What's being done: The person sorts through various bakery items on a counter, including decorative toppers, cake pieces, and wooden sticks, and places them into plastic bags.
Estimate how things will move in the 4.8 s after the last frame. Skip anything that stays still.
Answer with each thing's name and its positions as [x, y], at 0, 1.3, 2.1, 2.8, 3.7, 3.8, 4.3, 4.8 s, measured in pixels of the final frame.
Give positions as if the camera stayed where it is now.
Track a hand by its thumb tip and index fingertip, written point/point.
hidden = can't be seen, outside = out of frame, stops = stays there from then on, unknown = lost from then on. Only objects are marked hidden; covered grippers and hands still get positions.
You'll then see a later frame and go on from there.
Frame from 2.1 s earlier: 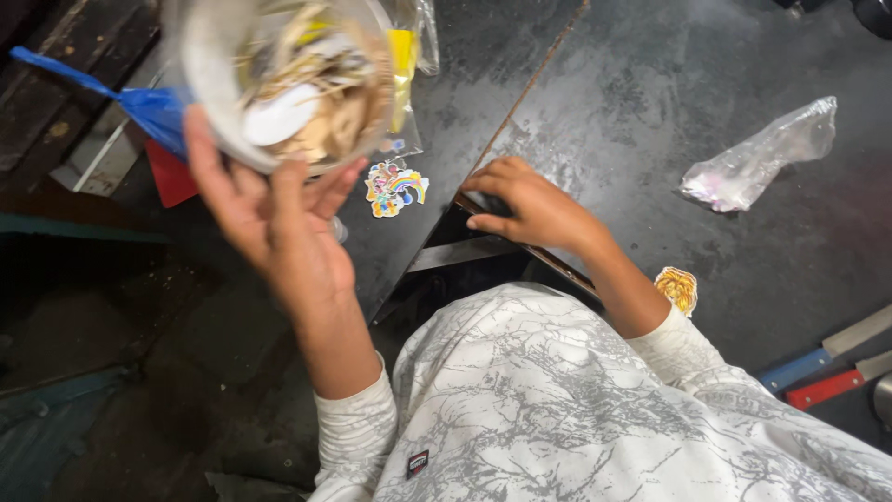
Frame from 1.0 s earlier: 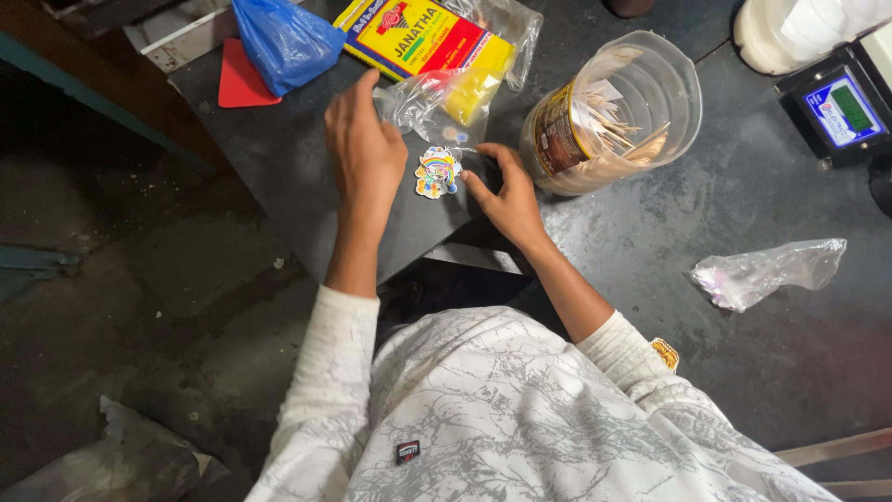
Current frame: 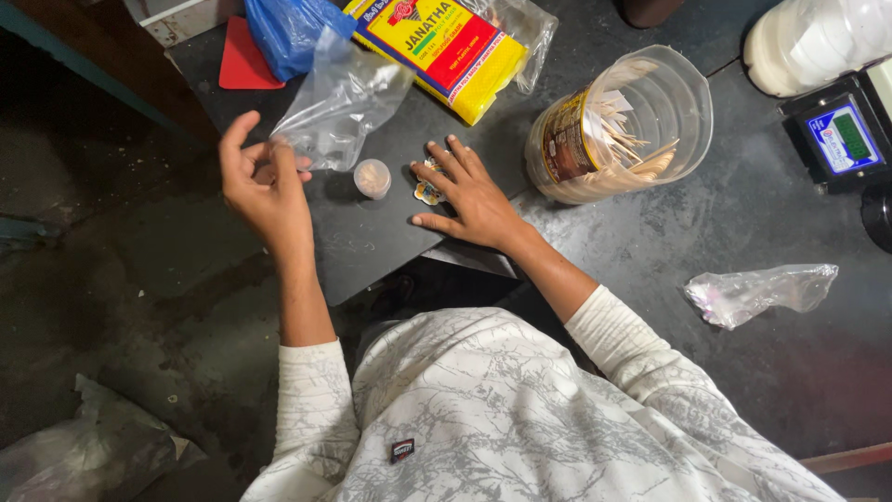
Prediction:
rainbow pony paper toppers: [429, 183] [455, 219] [459, 170] [475, 175] [493, 167] [495, 166] [505, 162] [475, 195]
plain clear plastic bag: [341, 100] [352, 129] [416, 148] [475, 166] [498, 221] [483, 210] [570, 182] [519, 154]
left hand: [279, 141]/[258, 120] [308, 131]/[305, 119] [440, 145]/[442, 139] [443, 155]/[448, 150] [476, 219]/[463, 218] [467, 202]/[459, 206] [592, 257]/[590, 219] [476, 196]/[472, 180]
right hand: [417, 225]/[417, 169] [478, 224]/[447, 206] [460, 191]/[449, 162] [483, 187]/[492, 148] [531, 220]/[535, 198] [535, 210]/[547, 170] [520, 214]/[529, 174] [545, 170]/[534, 158]

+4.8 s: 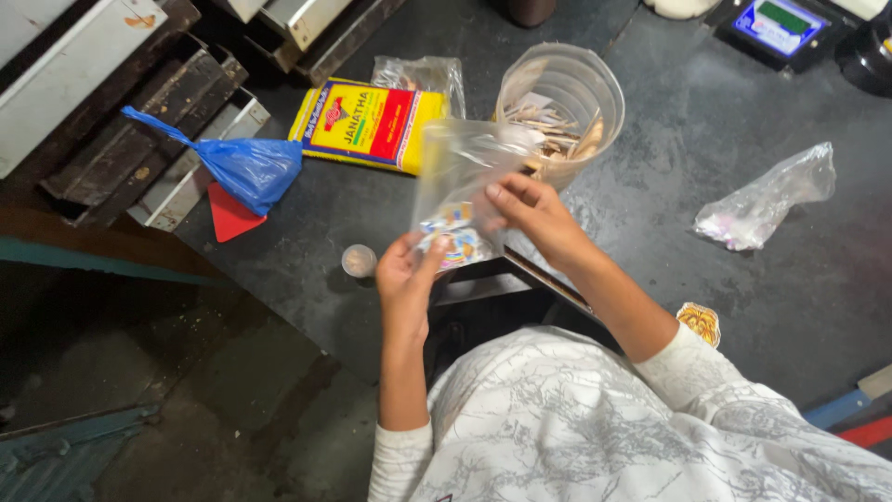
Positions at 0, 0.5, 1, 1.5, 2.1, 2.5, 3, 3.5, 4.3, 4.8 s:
rainbow pony paper toppers: [453, 234] [374, 244] [400, 242] [472, 218] hidden hidden hidden hidden hidden hidden
plain clear plastic bag: [463, 188] [351, 206] [381, 208] [461, 183] [561, 162] [596, 172] [646, 197] [639, 171] hidden hidden
clear bag with MY HERO toppers: [422, 78] [422, 78] [434, 50] [515, 199] [600, 203] [604, 222] [634, 245] [647, 212] [608, 212] [608, 212]
left hand: [442, 239]/[436, 226] [374, 248]/[359, 237] [397, 247]/[381, 230] [464, 222]/[463, 209] [590, 244]/[586, 215] [585, 218]/[588, 211] [619, 222]/[623, 225] [617, 226]/[610, 192] [559, 213]/[558, 191] unknown
right hand: [492, 191]/[480, 184] [479, 107]/[482, 110] [467, 42]/[471, 47] [586, 118]/[589, 123] [598, 168]/[599, 164] [687, 243]/[720, 207] [651, 258]/[650, 237] [670, 226]/[671, 209] outside unknown

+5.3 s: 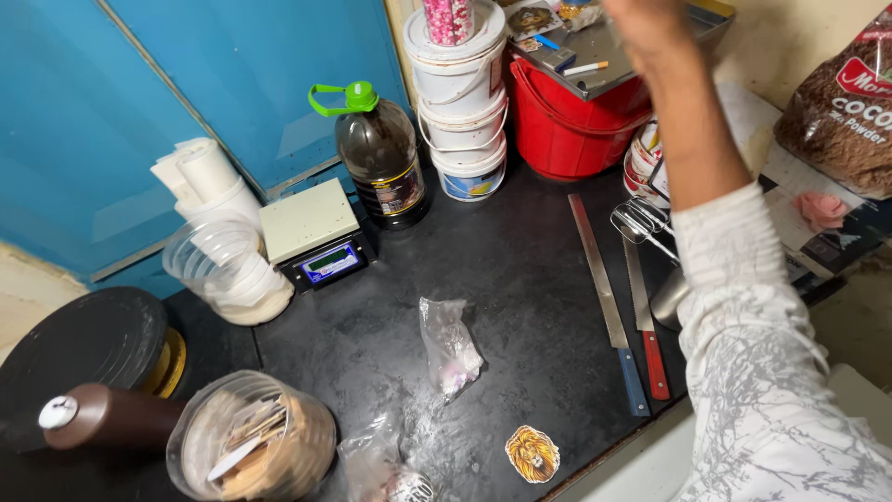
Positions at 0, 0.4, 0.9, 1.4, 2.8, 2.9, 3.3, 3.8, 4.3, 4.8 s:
clear bag of floral and doll toppers: [480, 187] [338, 315] outside outside outside outside outside outside outside outside
lion head paper toppers: [532, 455] [532, 455] [532, 455] [514, 461] [548, 444] [547, 445] [549, 442] [543, 448] [543, 462] outside
left hand: [359, 463]/[339, 453] outside/[344, 500] outside outside outside outside outside outside outside outside
right hand: [588, 12]/outside [453, 287]/[368, 278] outside/[356, 457] [524, 500]/[479, 466] [556, 471]/[533, 435] [553, 473]/[533, 435] [555, 468]/[536, 426] [551, 482]/[533, 445] [550, 492]/[524, 460] outside

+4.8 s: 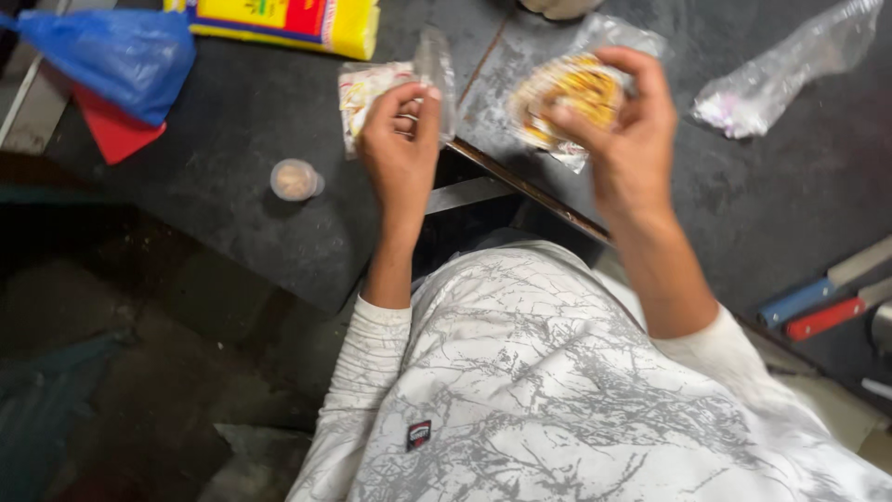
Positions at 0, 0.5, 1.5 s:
clear bag of floral and doll toppers: [390, 98] [350, 138] [408, 150]
lion head paper toppers: [569, 103] [418, 150] [405, 148]
left hand: [433, 98]/[423, 90] [377, 139]/[378, 129] [473, 158]/[468, 148]
right hand: [556, 114]/[597, 57] [442, 129]/[468, 101] [450, 137]/[458, 121]

